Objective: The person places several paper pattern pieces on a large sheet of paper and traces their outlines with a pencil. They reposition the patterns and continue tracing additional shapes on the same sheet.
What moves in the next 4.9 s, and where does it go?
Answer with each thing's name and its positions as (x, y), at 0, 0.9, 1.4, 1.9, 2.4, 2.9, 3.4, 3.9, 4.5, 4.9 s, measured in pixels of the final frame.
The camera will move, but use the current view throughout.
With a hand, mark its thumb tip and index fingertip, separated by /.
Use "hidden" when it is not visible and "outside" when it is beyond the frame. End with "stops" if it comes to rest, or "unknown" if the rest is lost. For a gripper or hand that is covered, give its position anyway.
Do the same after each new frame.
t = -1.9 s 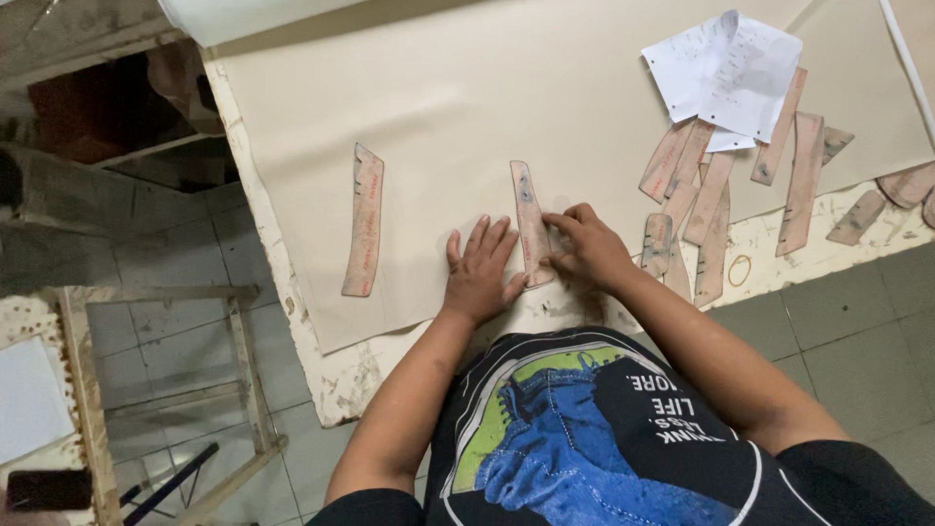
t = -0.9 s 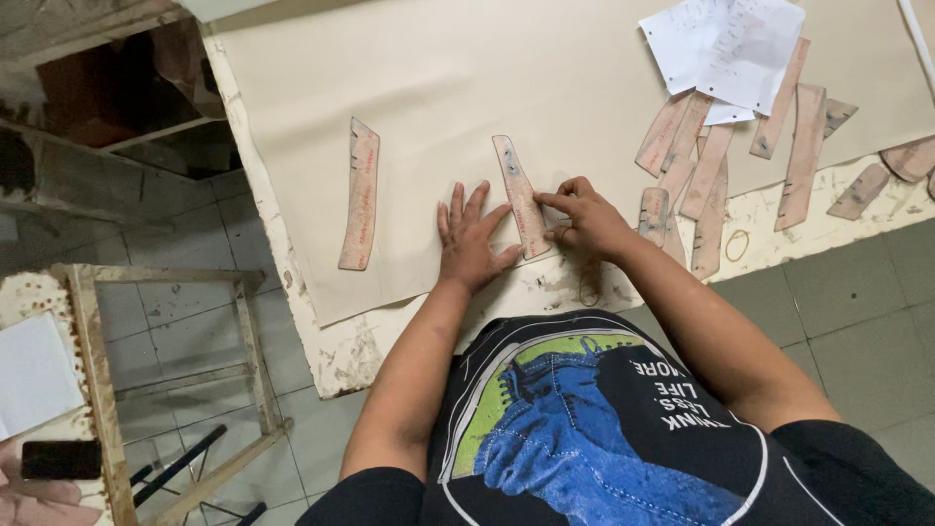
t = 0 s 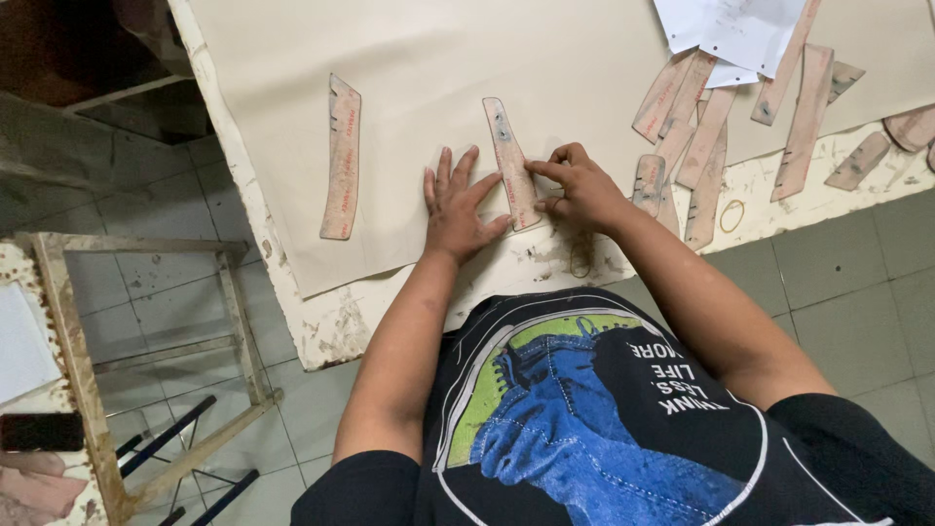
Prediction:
tapered pink pattern piece: (511, 164) (511, 162) (512, 164) (512, 161) (507, 149) (503, 142) (507, 153) (508, 147) (512, 152) (511, 155)
thin yellow pencil: hidden hidden hidden hidden (530, 131) hidden hidden hidden (501, 91) (505, 102)
left hand: (509, 223)/(502, 178) (506, 221)/(501, 178) (508, 221)/(504, 178) (510, 221)/(503, 176) (523, 197)/(507, 168) (526, 208)/(514, 169) (526, 197)/(510, 164) (517, 191)/(519, 174) (515, 200)/(514, 159) (509, 207)/(517, 181)
right hand: (539, 210)/(527, 163) (538, 208)/(526, 161) (540, 209)/(526, 162) (540, 206)/(526, 160) (531, 132)/(530, 130) (495, 158)/(501, 158) (485, 121)/(490, 121) (481, 102)/(483, 101) (496, 89)/(498, 88) (528, 153)/(529, 150)

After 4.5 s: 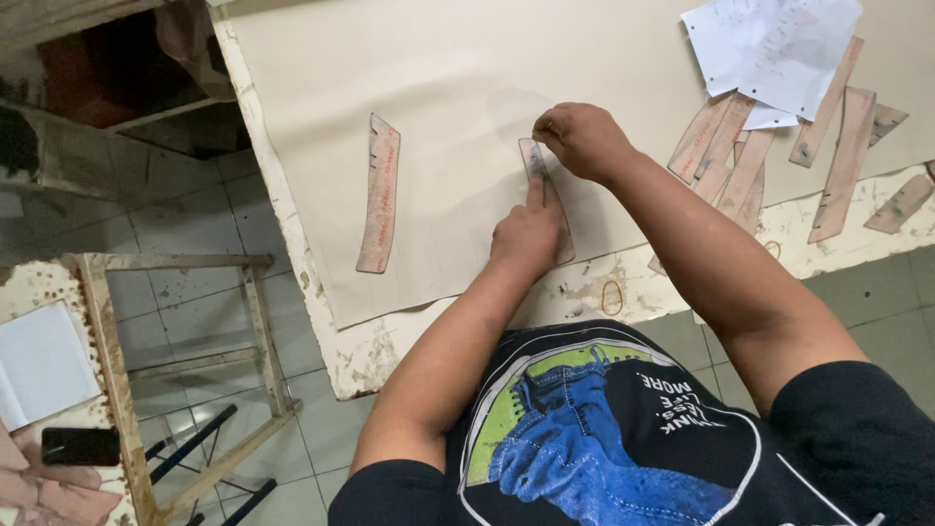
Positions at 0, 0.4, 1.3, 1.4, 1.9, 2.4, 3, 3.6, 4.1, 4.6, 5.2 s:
thin yellow pencil: (538, 134) (542, 145) (551, 169) (551, 172) (582, 250) (566, 261) hidden hidden (581, 218) (564, 173) (554, 164)
left hand: (547, 237)/(547, 196) (542, 244)/(549, 219) (539, 250)/(540, 203) (541, 251)/(539, 196) (543, 248)/(539, 195) (534, 231)/(543, 193) (535, 215)/(539, 205) (531, 191)/(536, 196) (540, 233)/(538, 194) stops
right hand: (534, 133)/(535, 131) (562, 194)/(563, 190) (548, 168)/(549, 165) (549, 173)/(550, 168) (583, 258)/(583, 252) (565, 269)/(564, 262) (546, 250)/(549, 244) (540, 200)/(537, 189) (579, 223)/(578, 216) (560, 176)/(561, 168) (546, 171)/(546, 166)

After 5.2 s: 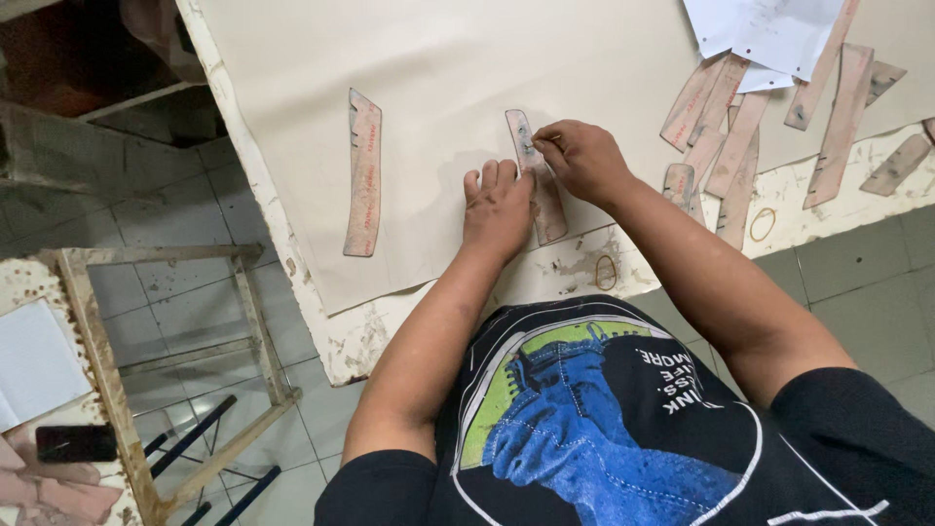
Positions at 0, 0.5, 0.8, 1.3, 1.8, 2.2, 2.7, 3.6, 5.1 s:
tapered pink pattern piece: (538, 175) (538, 173) (536, 173) (535, 172) (532, 173) (532, 169) (516, 150) (558, 154) (557, 153)
thin yellow pencil: (546, 137) (544, 119) (537, 120) (518, 109) (558, 132) (588, 149) (624, 169) (591, 171) hidden
left hand: (533, 208)/(531, 174) (534, 214)/(530, 198) (542, 205)/(526, 163) (540, 215)/(535, 207) (547, 208)/(537, 186) (567, 215)/(524, 169) (501, 199)/(490, 185) (563, 214)/(541, 149) (563, 210)/(542, 148)
right hand: (538, 145)/(538, 139) (534, 125)/(534, 120) (529, 125)/(529, 122) (512, 110)/(512, 106) (522, 160)/(525, 156) (576, 148)/(564, 136) (619, 182)/(617, 166) (578, 182)/(579, 166) (581, 186)/(576, 159)

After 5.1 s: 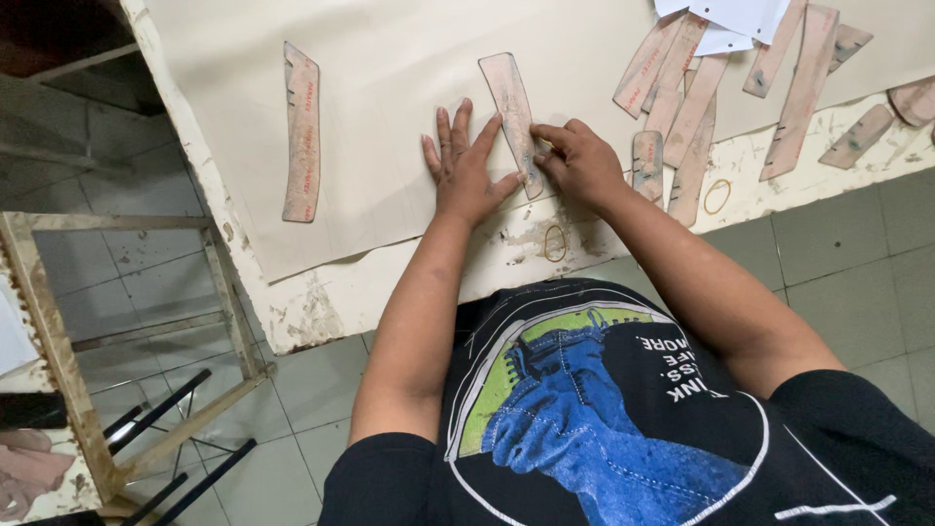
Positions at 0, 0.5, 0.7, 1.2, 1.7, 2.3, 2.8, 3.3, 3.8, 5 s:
thin yellow pencil: hidden hidden hidden (543, 143) hidden hidden hidden hidden hidden (526, 53)
left hand: (521, 183)/(499, 117) (521, 183)/(499, 120) (522, 184)/(501, 120) (520, 185)/(516, 132) (549, 179)/(518, 131) (549, 183)/(539, 160) (550, 171)/(529, 153) (550, 169)/(524, 141) (540, 164)/(537, 153) (528, 149)/(534, 132)
right hand: (538, 158)/(534, 130) (540, 159)/(535, 132) (539, 160)/(535, 131) (540, 160)/(538, 134) (507, 126)/(511, 123) (501, 134)/(509, 130) (502, 127)/(511, 125) (503, 97)/(507, 95) (503, 80)/(507, 77) (527, 50)/(530, 49)

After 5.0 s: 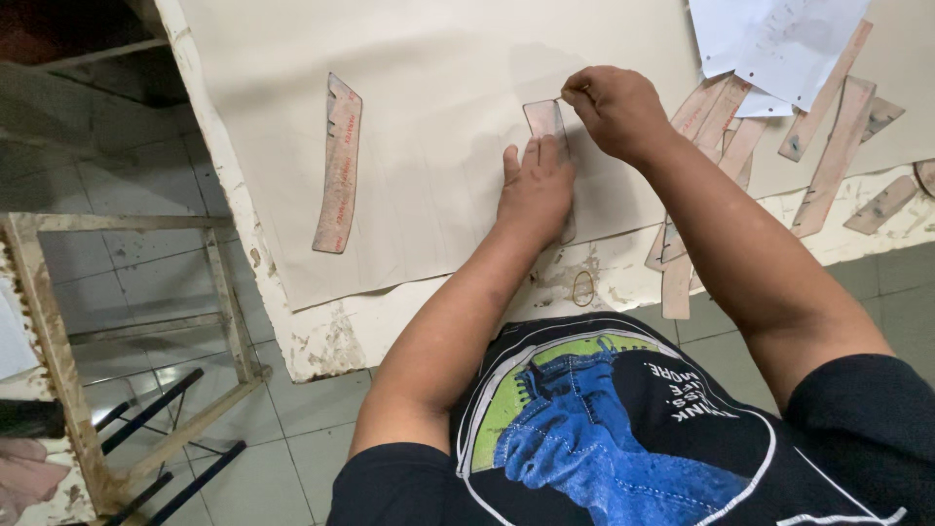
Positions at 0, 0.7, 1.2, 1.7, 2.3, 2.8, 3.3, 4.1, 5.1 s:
thin yellow pencil: (565, 96) (576, 124) (582, 212) (578, 241) (570, 246) (559, 202) (567, 204) (580, 208) (581, 219)
left hand: (558, 188)/(564, 171) (555, 217)/(554, 153) (554, 217)/(552, 150) (551, 217)/(551, 147) (551, 213)/(552, 149) (542, 174)/(552, 159) (537, 158)/(547, 159) (546, 201)/(548, 158) (543, 201)/(550, 154)
right hand: (567, 94)/(570, 92) (575, 124)/(575, 122) (585, 219)/(585, 213) (586, 240)/(587, 234) (575, 252)/(576, 246) (560, 206)/(562, 201) (551, 167)/(550, 160) (583, 214)/(583, 206) (583, 224)/(586, 216)

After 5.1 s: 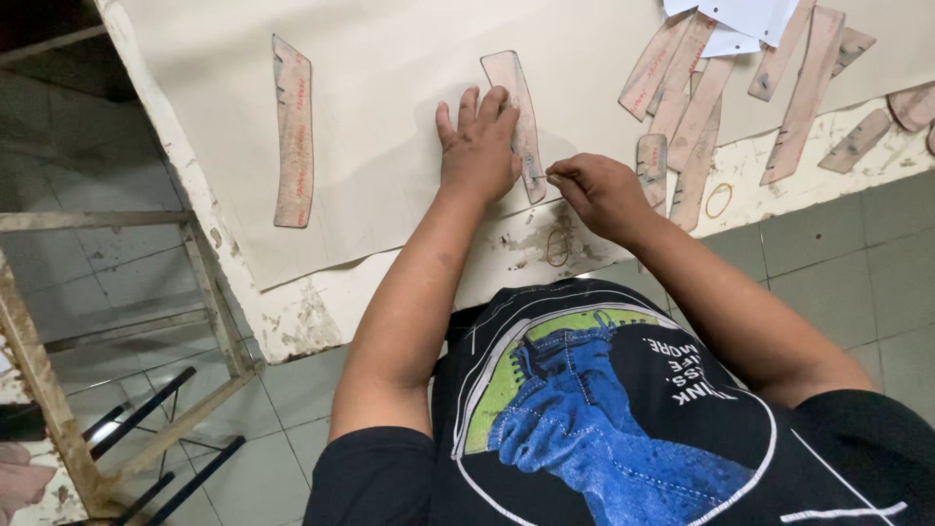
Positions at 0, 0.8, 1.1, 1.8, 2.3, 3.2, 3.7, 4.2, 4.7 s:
tapered pink pattern piece: (522, 126) (518, 119) (517, 121) (508, 120) (407, 139) (401, 159) (402, 158) (401, 150) (399, 146)
thin yellow pencil: (549, 175) (511, 61) (500, 59) (553, 107) (585, 136) (544, 57) (544, 57) (557, 168) (545, 202)
left hand: (512, 162)/(516, 112) (549, 149)/(522, 117) (550, 159)/(524, 121) (543, 172)/(528, 134) (412, 188)/(381, 169) (405, 205)/(395, 200) (406, 205)/(394, 200) (404, 200)/(395, 198) (403, 195)/(391, 194)
right hand: (552, 181)/(555, 173) (508, 65)/(510, 52) (492, 59)/(494, 52) (587, 115)/(575, 114) (583, 161)/(579, 132) (519, 53)/(520, 45) (521, 52)/(522, 51) (537, 175)/(537, 170) (527, 205)/(530, 203)

